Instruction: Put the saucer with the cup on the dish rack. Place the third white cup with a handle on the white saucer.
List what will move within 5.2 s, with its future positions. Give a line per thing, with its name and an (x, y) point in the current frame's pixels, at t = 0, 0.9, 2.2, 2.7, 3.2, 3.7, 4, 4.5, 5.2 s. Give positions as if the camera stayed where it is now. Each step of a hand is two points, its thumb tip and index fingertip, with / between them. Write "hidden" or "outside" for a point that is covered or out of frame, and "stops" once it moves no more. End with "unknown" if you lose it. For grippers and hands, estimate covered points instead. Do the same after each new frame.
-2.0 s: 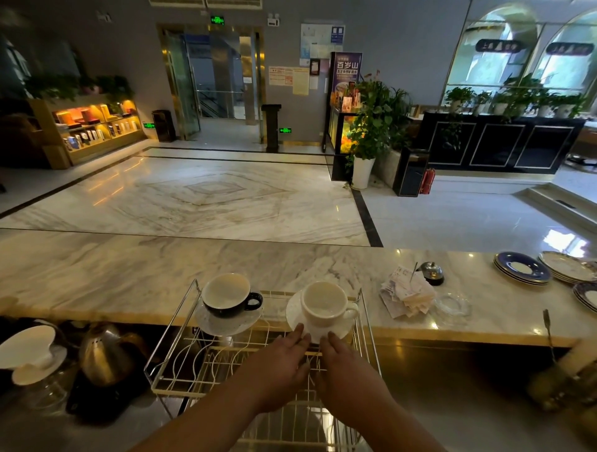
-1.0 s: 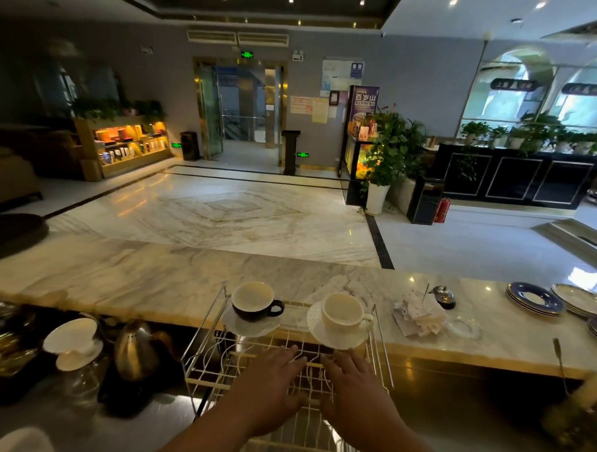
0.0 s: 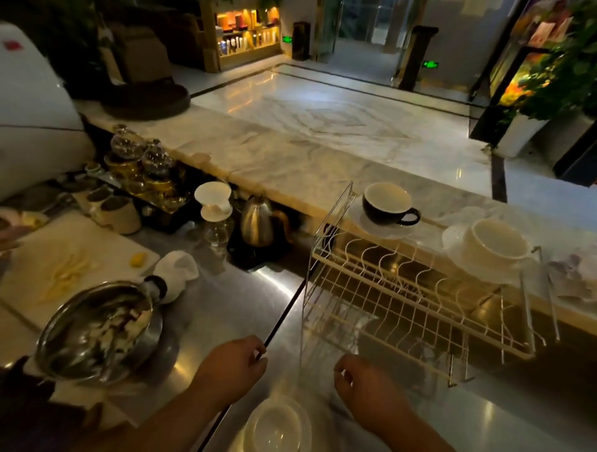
white cup with handle: (278, 429) (278, 433) (359, 320) (419, 283) (441, 260) (432, 255) (431, 256) stops
white saucer: (278, 444) (277, 444) (353, 344) (411, 308) (435, 283) (427, 275) stops
left hand: (267, 357)/(265, 351) (250, 428)/(247, 428) (314, 318)/(317, 318) (365, 284)/(367, 285) (390, 267)/(393, 267) (389, 261)/(392, 262) (388, 261)/(392, 262) (386, 263)/(392, 264) (395, 247)/(388, 250)
right hand: (334, 372)/(333, 372) (311, 433)/(308, 433) (397, 335)/(388, 337) (454, 298)/(444, 301) (476, 276)/(463, 280) (468, 272)/(456, 274) (466, 273)/(454, 277) (466, 275)/(454, 279) (487, 270)/(473, 269)

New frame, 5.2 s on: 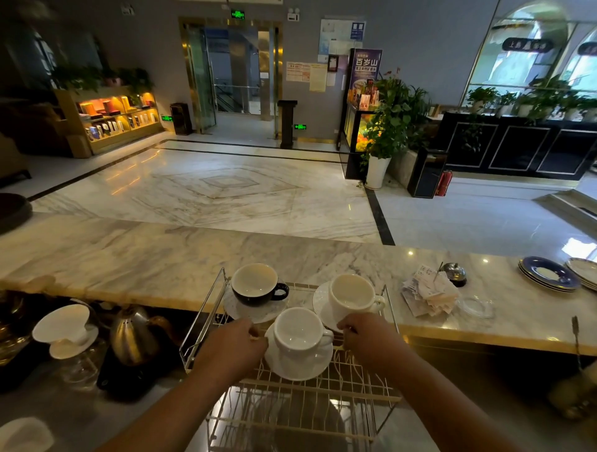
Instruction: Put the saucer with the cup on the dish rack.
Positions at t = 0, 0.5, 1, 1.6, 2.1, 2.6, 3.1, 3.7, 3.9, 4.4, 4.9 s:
left hand: (266, 335)/(260, 340) (276, 271)/(246, 259) (286, 275)/(252, 272) (274, 295)/(273, 262) (268, 299)/(260, 254) (256, 305)/(245, 313) (250, 317)/(252, 326) (266, 358)/(280, 343) (262, 343)/(279, 330) (271, 316)/(284, 307) (273, 327)/(287, 318)
right hand: (346, 329)/(337, 330) (344, 289)/(342, 266) (345, 310)/(334, 270) (324, 290)/(347, 277) (338, 275)/(361, 266) (343, 314)/(349, 327) (346, 294)/(347, 309) (319, 293)/(304, 311) (325, 304)/(309, 314) (332, 340)/(321, 338) (325, 341)/(312, 326)

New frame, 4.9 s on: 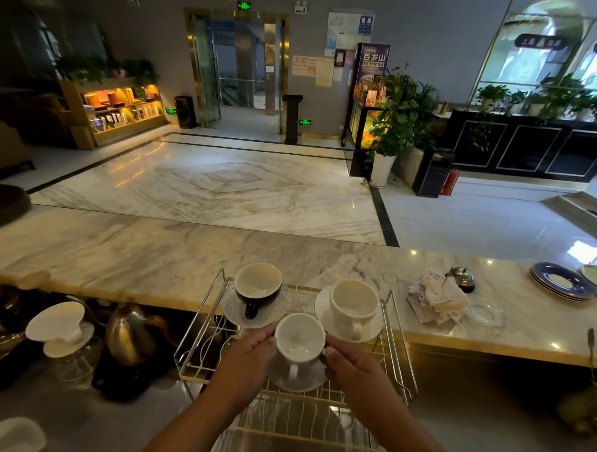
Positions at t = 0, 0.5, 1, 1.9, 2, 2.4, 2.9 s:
left hand: (272, 334)/(287, 325) (279, 337)/(283, 324) (268, 337)/(271, 328) (255, 305)/(245, 305) (260, 317)/(253, 317) (270, 339)/(274, 339) (272, 348)/(272, 332)
right hand: (328, 351)/(314, 335) (323, 349)/(316, 325) (331, 358)/(326, 335) (350, 322)/(355, 325) (348, 328)/(352, 329) (323, 356)/(323, 341) (323, 356)/(327, 331)

